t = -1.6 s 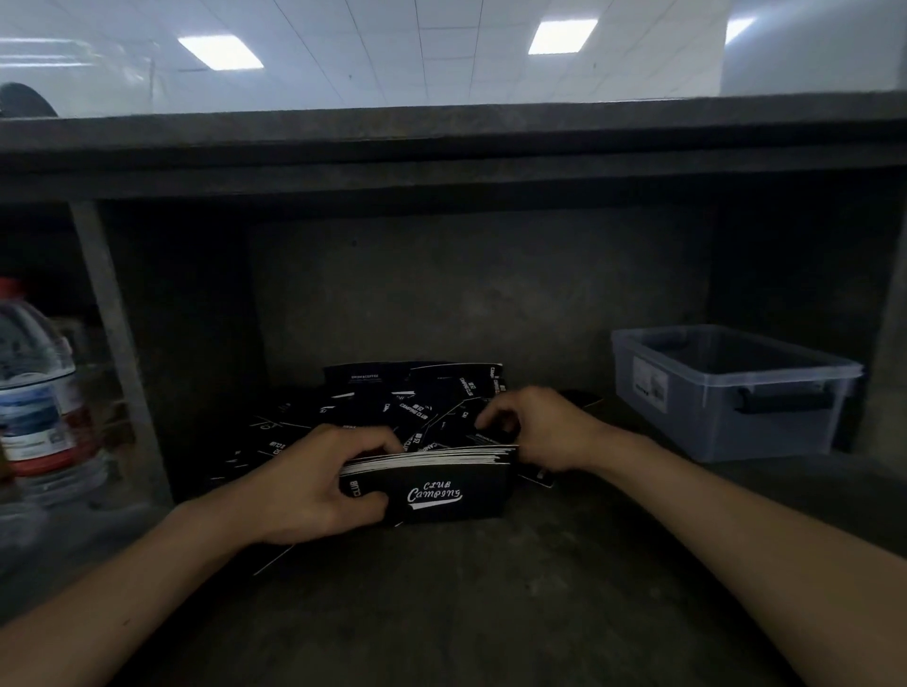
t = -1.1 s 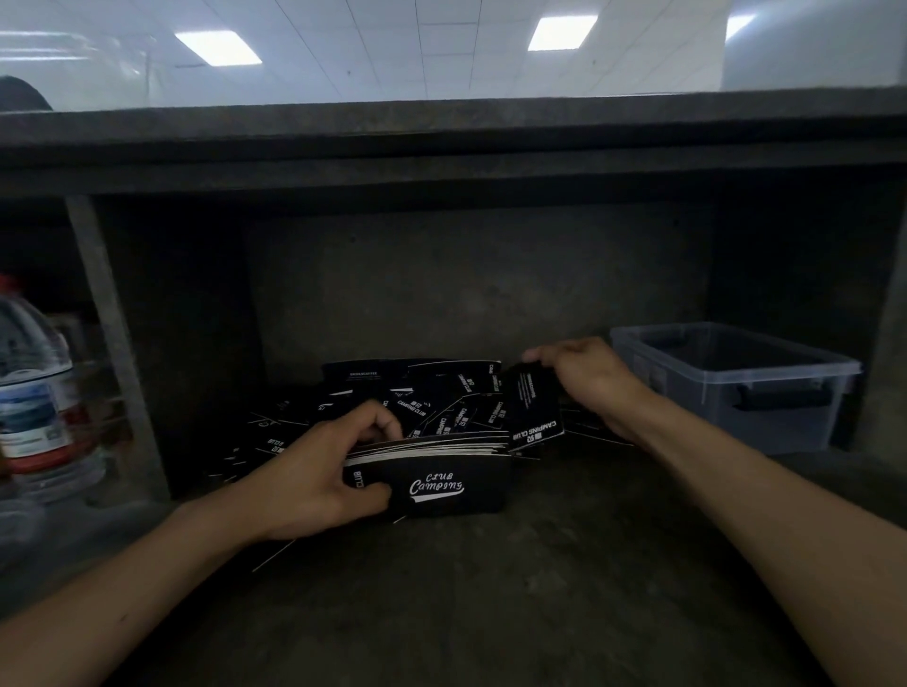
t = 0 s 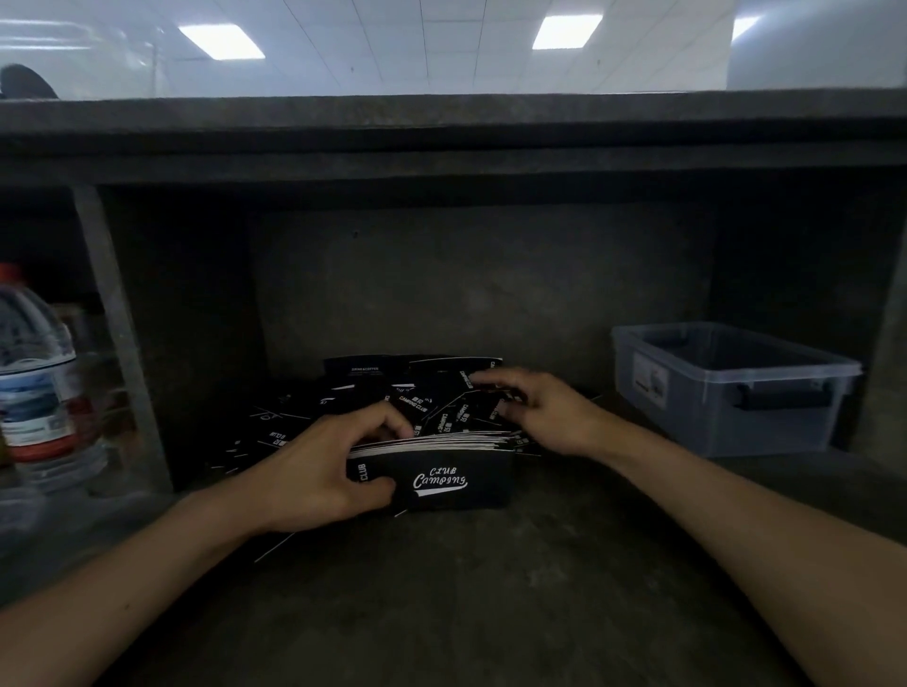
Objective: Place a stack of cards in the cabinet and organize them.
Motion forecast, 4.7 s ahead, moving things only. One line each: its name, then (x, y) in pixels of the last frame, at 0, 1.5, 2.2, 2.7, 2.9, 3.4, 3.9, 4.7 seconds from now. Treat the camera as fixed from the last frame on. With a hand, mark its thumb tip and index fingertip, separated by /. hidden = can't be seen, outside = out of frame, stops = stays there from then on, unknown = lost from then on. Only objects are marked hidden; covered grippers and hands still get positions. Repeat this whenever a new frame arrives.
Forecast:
black printed card: hidden hidden hidden (539, 448) (542, 447) (567, 375) (488, 397) hidden
left hand: (397, 484)/(416, 440) (406, 490)/(418, 399) (403, 484)/(424, 442) (404, 485)/(418, 442) (407, 486)/(420, 432) (403, 485)/(417, 443) (403, 487)/(415, 394) (405, 480)/(426, 441)
right hand: (501, 408)/(471, 379) (481, 417)/(469, 425) (519, 418)/(522, 410) (514, 427)/(538, 420) (520, 446)/(521, 395) (554, 361)/(555, 327) (532, 380)/(522, 359) (504, 429)/(497, 408)

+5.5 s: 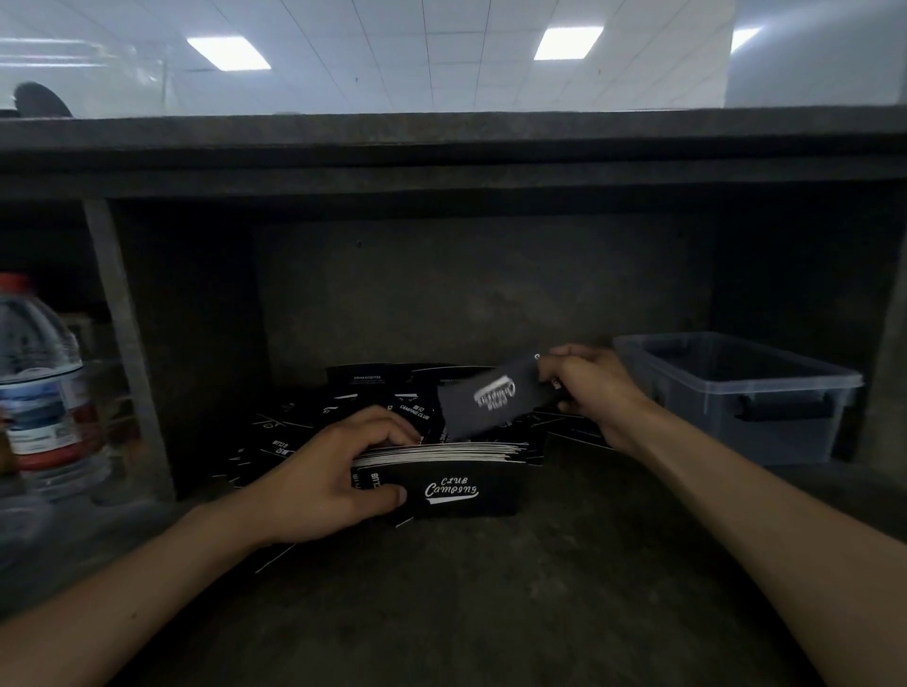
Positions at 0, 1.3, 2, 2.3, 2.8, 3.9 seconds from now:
black printed card: hidden hidden hidden hidden (550, 368) (495, 396)
right hand: (536, 372)/(535, 360) (534, 408)/(518, 373) (524, 411)/(534, 424) (507, 440)/(522, 408) (570, 364)/(570, 349) (523, 360)/(537, 352)

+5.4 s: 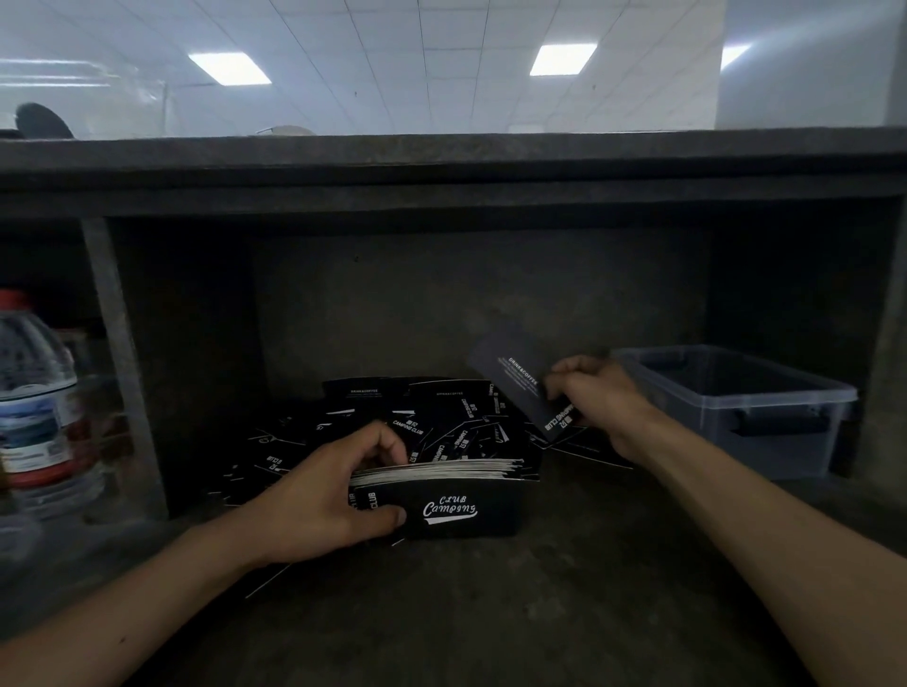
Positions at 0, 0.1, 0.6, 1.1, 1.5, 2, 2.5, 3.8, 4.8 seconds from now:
black printed card: (524, 382) (520, 382) (520, 389) (523, 387) (474, 455) hidden hidden hidden hidden
left hand: (408, 513)/(405, 469) (408, 515)/(403, 474) (409, 515)/(404, 473) (407, 517)/(402, 475) (405, 517)/(397, 471) (406, 519)/(411, 483) (403, 525)/(408, 501) (410, 518)/(417, 490) (408, 518)/(418, 482)
right hand: (545, 391)/(546, 376) (539, 396)/(536, 374) (531, 397)/(516, 378) (521, 357)/(526, 356) (472, 426)/(466, 433) (500, 399)/(474, 385) (479, 434)/(475, 425) (535, 432)/(524, 411) (516, 467)/(488, 427)

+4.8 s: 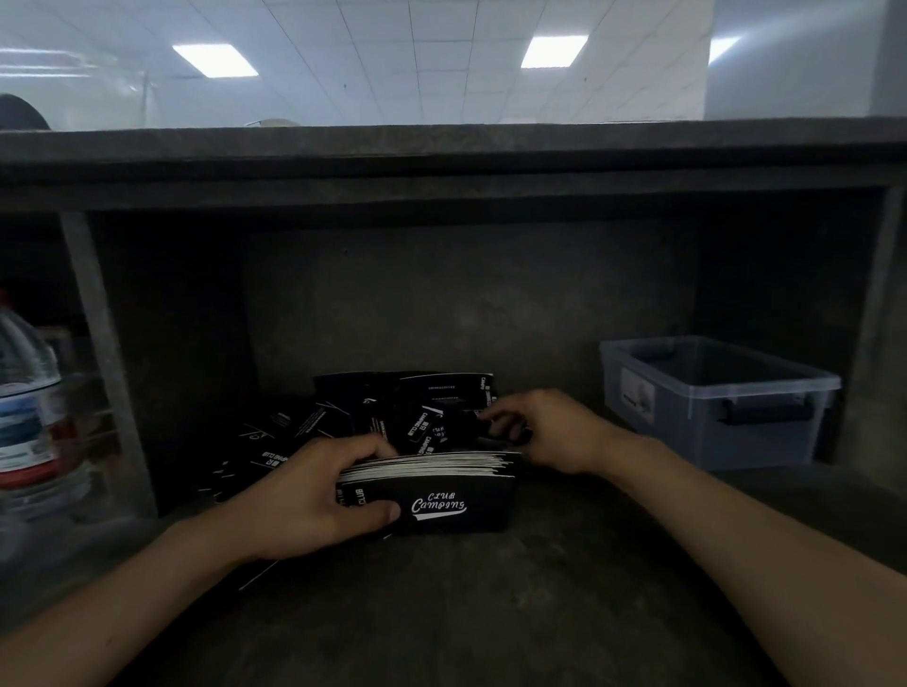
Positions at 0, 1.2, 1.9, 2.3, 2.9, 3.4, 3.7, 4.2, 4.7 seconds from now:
black printed card: hidden hidden hidden hidden hidden (549, 401) (504, 396) (464, 448) hidden
left hand: (399, 510)/(409, 475) (400, 507)/(403, 484) (399, 510)/(408, 478) (399, 507)/(408, 473) (399, 508)/(401, 478) (401, 509)/(400, 479) (399, 510)/(399, 478) (401, 508)/(415, 457) (401, 508)/(414, 469)
right hand: (507, 459)/(480, 420) (483, 437)/(486, 416) (527, 365)/(523, 352) (494, 401)/(474, 389) (494, 448)/(505, 426) (539, 383)/(537, 357) (528, 355)/(531, 339) (509, 442)/(469, 430) (494, 432)/(505, 416)

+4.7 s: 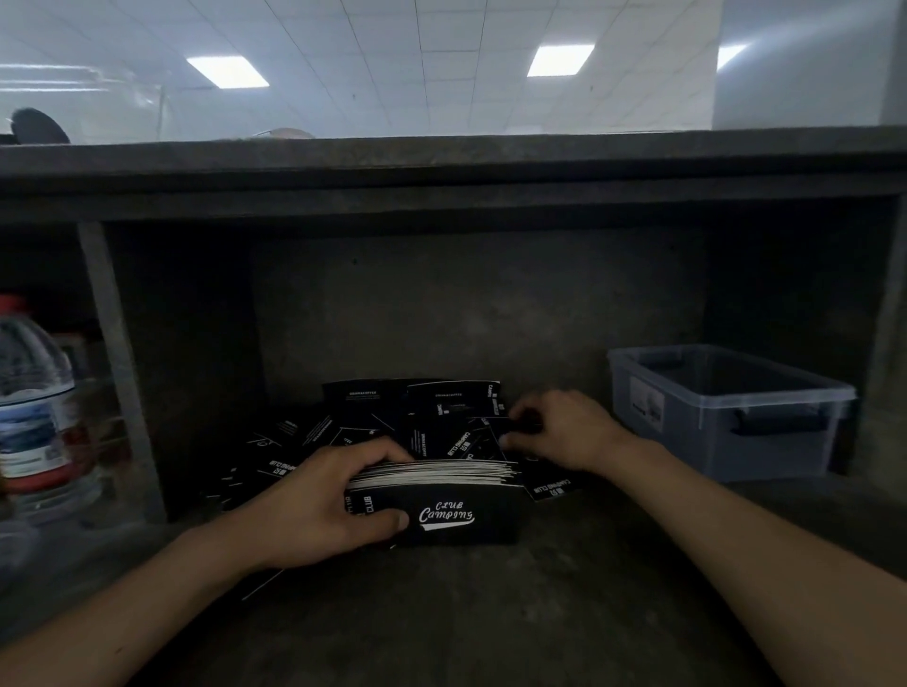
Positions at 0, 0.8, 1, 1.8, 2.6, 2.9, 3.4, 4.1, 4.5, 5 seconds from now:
black printed card: (533, 460) (477, 416) (449, 454) hidden hidden hidden hidden hidden hidden hidden
black printed card: hidden hidden hidden (489, 442) (507, 397) (482, 431) hidden hidden hidden hidden
black printed card: hidden hidden hidden hidden hidden hidden hidden (517, 394) (519, 379) (533, 414)
left hand: (408, 518)/(421, 478) (408, 522)/(393, 483) (406, 525)/(405, 452) (406, 519)/(422, 485) (407, 524)/(424, 478) (407, 524)/(416, 418) (409, 519)/(424, 470) (408, 520)/(409, 479) stops
right hand: (501, 441)/(512, 425) (528, 386)/(515, 374) (520, 444)/(498, 449) (498, 461)/(493, 430) (521, 377)/(517, 332) (508, 410)/(499, 400) (485, 461)/(482, 432) (530, 406)/(518, 386) (518, 424)/(519, 361) (517, 375)/(521, 345)

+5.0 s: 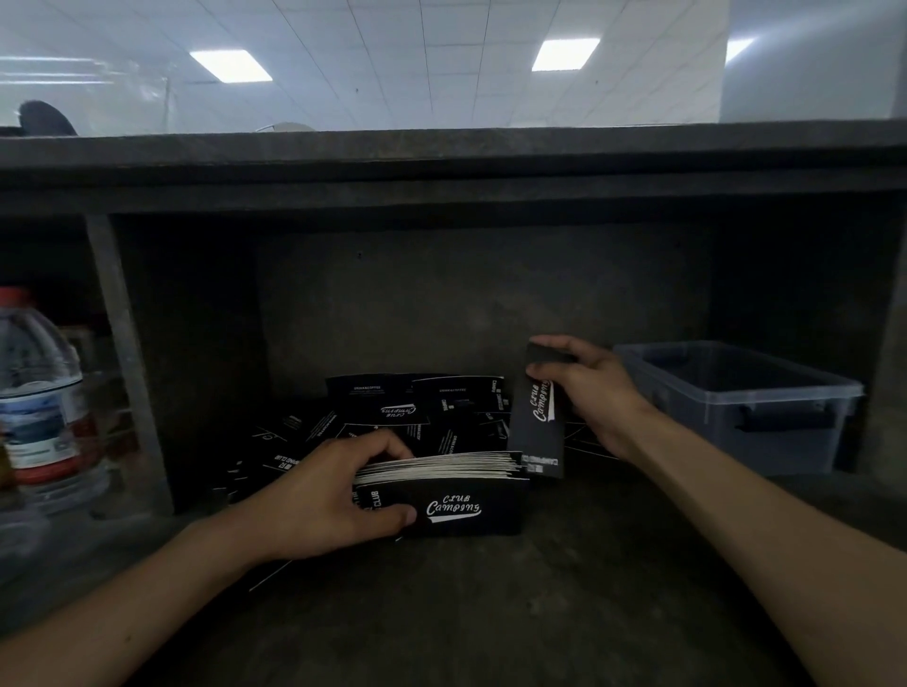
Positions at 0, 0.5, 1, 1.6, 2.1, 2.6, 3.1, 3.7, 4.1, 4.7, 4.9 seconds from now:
black printed card: (539, 409) (476, 455) hidden hidden hidden hidden hidden hidden hidden hidden hidden
black printed card: hidden hidden hidden hidden hidden (513, 427) (485, 439) hidden hidden hidden hidden
black printed card: hidden hidden hidden hidden hidden hidden hidden (532, 434) (531, 407) (507, 457) (514, 461)
left hand: (415, 515)/(416, 471) (414, 515)/(432, 446) (416, 518)/(415, 485) (417, 518)/(416, 484) (416, 518)/(415, 486) (415, 517)/(413, 487) (414, 523)/(403, 396) (414, 515)/(415, 472) (414, 517)/(415, 471) (415, 512)/(435, 437) (418, 513)/(439, 449)
right hand: (522, 370)/(527, 340) (516, 423)/(495, 437) (499, 428)/(493, 422) (507, 466)/(490, 420) (527, 471)/(477, 445) (521, 407)/(501, 403) (512, 421)/(489, 433) (528, 452)/(539, 421) (553, 385)/(533, 393) (513, 418)/(491, 404) (499, 406)/(479, 399)

